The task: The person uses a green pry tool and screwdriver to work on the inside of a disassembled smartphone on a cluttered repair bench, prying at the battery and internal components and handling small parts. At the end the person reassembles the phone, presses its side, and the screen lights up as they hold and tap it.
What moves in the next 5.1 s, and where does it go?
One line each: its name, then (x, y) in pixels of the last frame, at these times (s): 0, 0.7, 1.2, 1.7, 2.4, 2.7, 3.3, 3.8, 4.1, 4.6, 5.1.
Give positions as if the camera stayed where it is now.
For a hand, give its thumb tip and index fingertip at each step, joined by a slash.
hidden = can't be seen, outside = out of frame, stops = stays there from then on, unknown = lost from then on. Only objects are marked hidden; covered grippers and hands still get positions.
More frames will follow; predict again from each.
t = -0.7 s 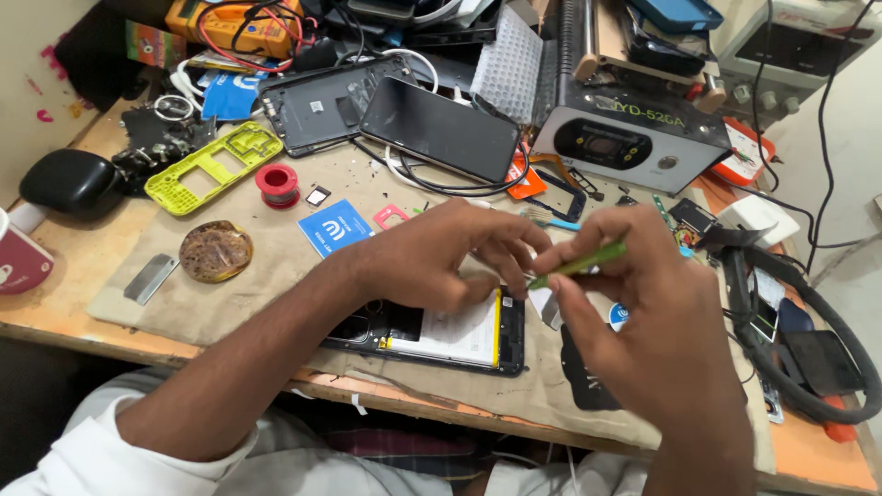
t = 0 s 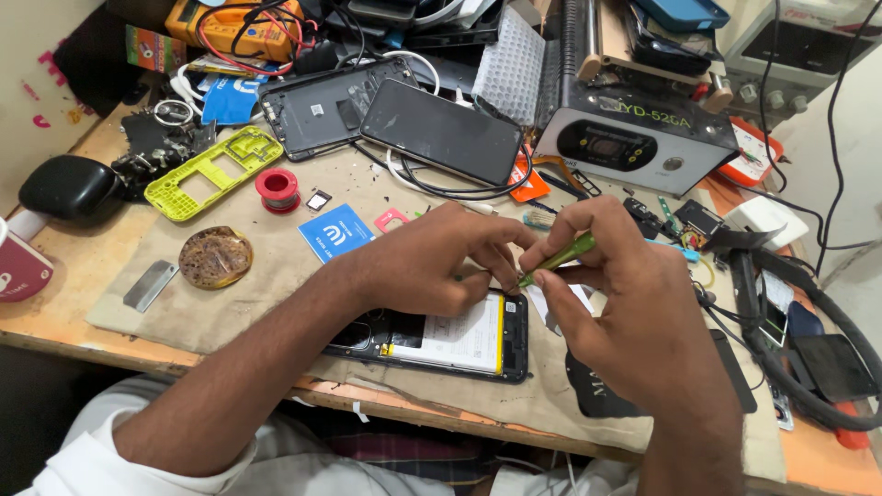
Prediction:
green screwdriver: (562, 256) (553, 256) (562, 250) (563, 254) (554, 251) (559, 249) (549, 254) (549, 252) (541, 257) (542, 253) (529, 264)
right hand: (543, 277)/(559, 237) (537, 282)/(554, 239) (532, 266)/(574, 233) (543, 264)/(568, 237) (541, 262)/(570, 232) (541, 254)/(582, 229) (529, 268)/(561, 229) (543, 254)/(586, 222) (537, 269)/(564, 229) (543, 273)/(569, 230) (534, 278)/(551, 227)

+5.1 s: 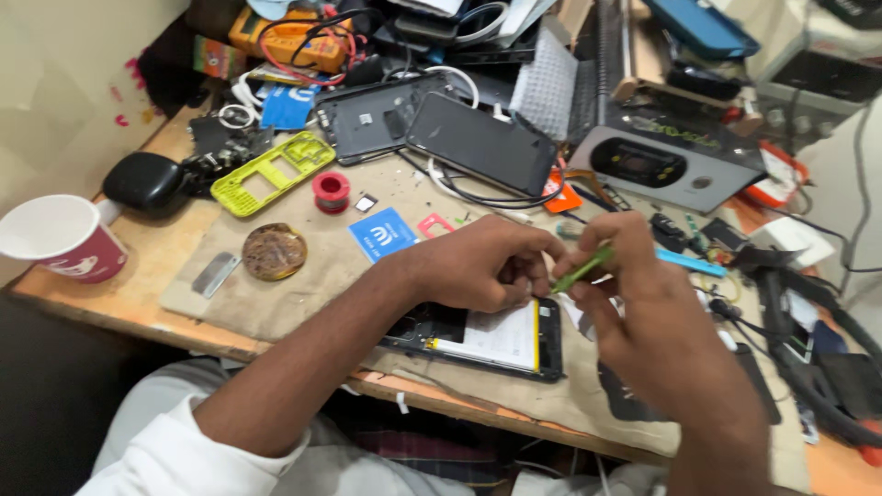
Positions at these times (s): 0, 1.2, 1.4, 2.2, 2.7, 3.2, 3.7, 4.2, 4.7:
green screwdriver: (583, 269) (557, 247) stops
dark smartphone with exposed white battery: (469, 331) (469, 331) (469, 331) (478, 334) (487, 349) (488, 361) (476, 346) stops
left hand: (519, 294)/(561, 268) (398, 322)/(383, 212) (411, 362)/(398, 216) (422, 346)/(426, 252) (435, 359)/(436, 327) (442, 373)/(442, 339) (444, 363)/(445, 329) (447, 361)/(447, 329) (426, 397)/(445, 367)
right hand: (568, 286)/(588, 238) (609, 283)/(608, 257) (537, 352)/(544, 280) (551, 357)/(561, 271) (573, 387)/(575, 364) (552, 416)/(553, 373) (505, 382)/(501, 351) (508, 375)/(503, 348) (554, 406)/(533, 293)

